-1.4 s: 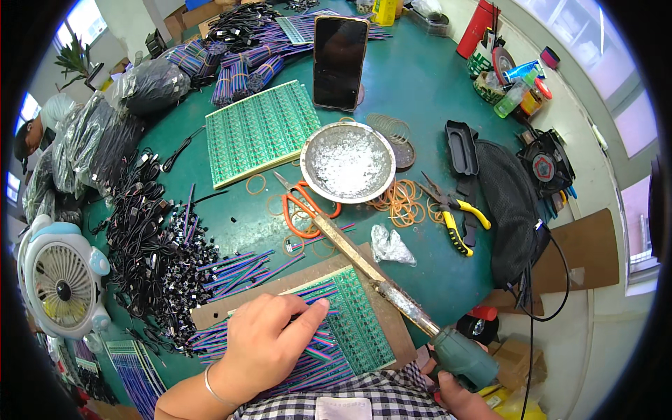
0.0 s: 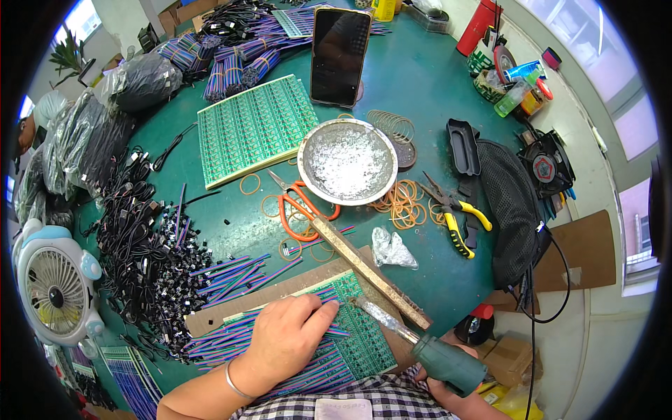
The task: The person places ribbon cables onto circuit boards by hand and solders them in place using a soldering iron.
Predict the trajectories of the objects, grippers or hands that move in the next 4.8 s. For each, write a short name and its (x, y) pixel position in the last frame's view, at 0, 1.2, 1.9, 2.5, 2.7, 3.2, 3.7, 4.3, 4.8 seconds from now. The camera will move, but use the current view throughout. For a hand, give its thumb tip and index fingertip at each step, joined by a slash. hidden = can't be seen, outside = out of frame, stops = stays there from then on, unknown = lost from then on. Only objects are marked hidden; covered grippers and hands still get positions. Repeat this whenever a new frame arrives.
green soldering gun: (433, 355) (429, 354) (429, 356) (429, 357) (437, 360) (430, 359) (451, 355) stops
handful of multicolored ribbon cables: (334, 331) (333, 335) (333, 334) (332, 334) (333, 334) (333, 335) (305, 341) (321, 347) (319, 338)
left hand: (315, 327)/(333, 308) (323, 324)/(331, 308) (323, 323)/(331, 308) (321, 324)/(331, 309) (321, 323)/(330, 309) (323, 323)/(332, 310) (314, 323)/(320, 307) (337, 342)/(342, 332) (332, 341)/(331, 331)
right hand: (423, 368)/(422, 370) (422, 372)/(419, 371) (424, 372)/(422, 367) (414, 377)/(425, 352) (422, 377)/(423, 362) (417, 380)/(426, 355) (429, 379)/(445, 352) (440, 377)/(437, 344) (437, 375)/(432, 354)

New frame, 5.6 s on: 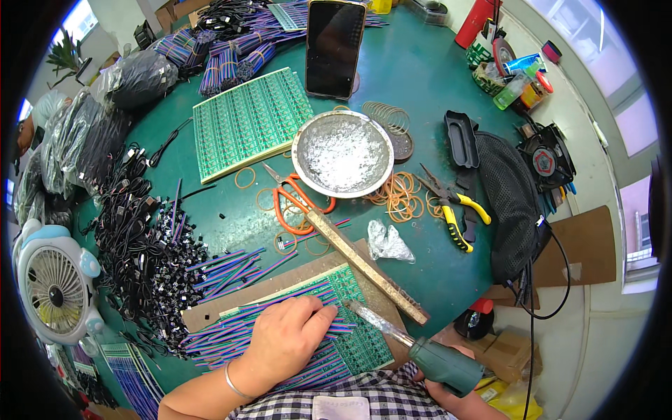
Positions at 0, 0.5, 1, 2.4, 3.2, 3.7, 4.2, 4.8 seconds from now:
green soldering gun: (428, 356) (429, 356) (433, 359) (452, 350) (448, 345) (452, 354) (440, 355) (430, 358)
handful of multicolored ribbon cables: (338, 328) (338, 328) (340, 330) (338, 329) (318, 334) (327, 347) (341, 333) (340, 337)
left hand: (323, 327)/(331, 311) (322, 326)/(331, 310) (318, 333)/(332, 312) (316, 332)/(332, 311) (337, 332)/(341, 319) (328, 339)/(334, 332) (320, 334)/(335, 320) (322, 333)/(336, 316)
right hand: (421, 377)/(424, 358) (415, 378)/(426, 349) (417, 376)/(424, 358) (439, 375)/(433, 354) (439, 372)/(437, 341) (436, 379)/(432, 354) (431, 379)/(426, 359) (424, 377)/(421, 374)

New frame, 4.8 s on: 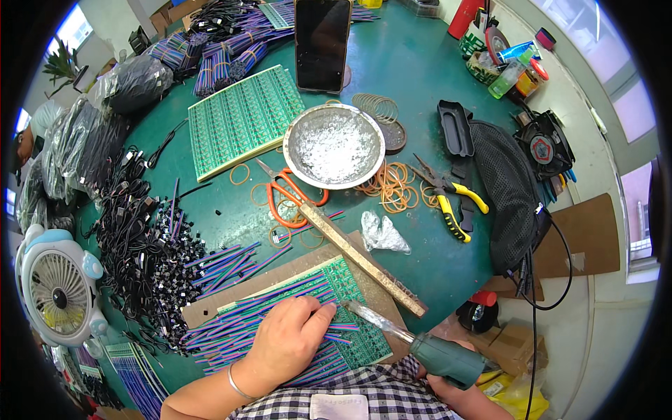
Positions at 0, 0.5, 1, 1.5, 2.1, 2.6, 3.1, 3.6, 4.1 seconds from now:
green soldering gun: (429, 351) (436, 349) (429, 351) (429, 352) (434, 353) (430, 353) (431, 354) (456, 317) (436, 192)
right hand: (424, 371)/(421, 367) (428, 368)/(424, 365) (426, 368)/(422, 369) (424, 370)/(422, 369) (428, 367)/(424, 365) (428, 367)/(423, 364) (427, 369)/(423, 363) (438, 342)/(439, 329) (444, 230)/(449, 205)

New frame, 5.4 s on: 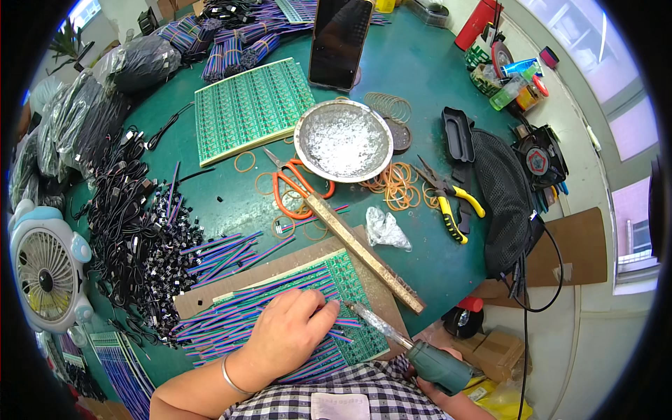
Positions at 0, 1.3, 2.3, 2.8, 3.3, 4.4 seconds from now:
green soldering gun: (425, 359) (447, 337) (442, 352) (429, 359) (420, 357) (423, 361)
handful of multicolored ribbon cables: (340, 329) (240, 238) (331, 329) (338, 332) stops
left hand: (324, 322)/(335, 307) (251, 241)/(258, 233) (323, 329)/(328, 319) (321, 326)/(334, 312) stops
right hand: (409, 377)/(410, 362) (437, 360)/(432, 334) (436, 368)/(422, 351) (420, 376)/(413, 372) stops

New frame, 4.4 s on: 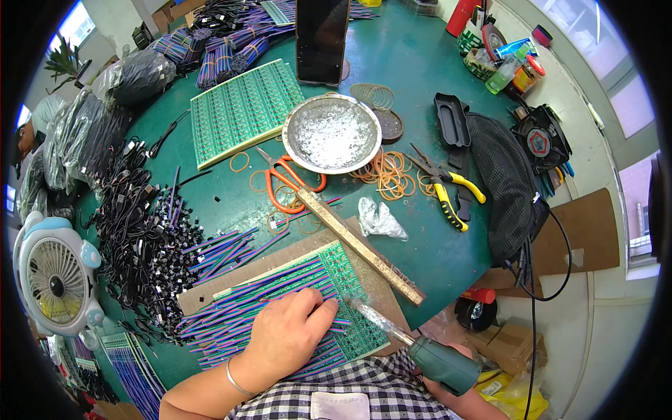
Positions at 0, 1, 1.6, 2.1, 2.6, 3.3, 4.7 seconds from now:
green soldering gun: (427, 355) (436, 353) (455, 335) (453, 329) (449, 339) (433, 360) (428, 360)
handful of multicolored ribbon cables: (337, 325) (336, 326) (200, 316) (245, 238) (236, 260) (335, 329) (335, 330)
left hand: (322, 319)/(331, 304) (319, 319)/(330, 307) (227, 286)/(212, 250) (250, 244)/(259, 227) (249, 261)/(251, 245) (318, 327)/(334, 312) (327, 324)/(335, 312)
right hand: (419, 371)/(417, 364) (418, 375)/(416, 364) (444, 358)/(436, 337) (444, 354)/(444, 325) (427, 365)/(432, 341) (424, 380)/(422, 374) (422, 376)/(419, 370)

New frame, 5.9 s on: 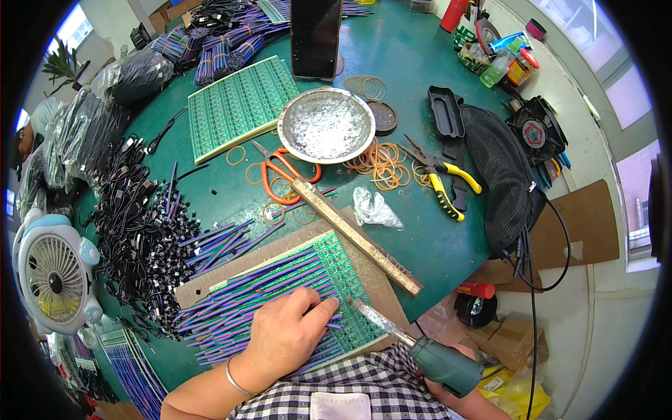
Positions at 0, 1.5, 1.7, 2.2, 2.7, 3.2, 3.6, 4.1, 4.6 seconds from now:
handful of multicolored ribbon cables: (332, 323) (338, 326) (338, 328) (337, 328) (334, 339) stops
left hand: (324, 318)/(332, 305) (323, 323)/(337, 309) (323, 325)/(335, 310) stops

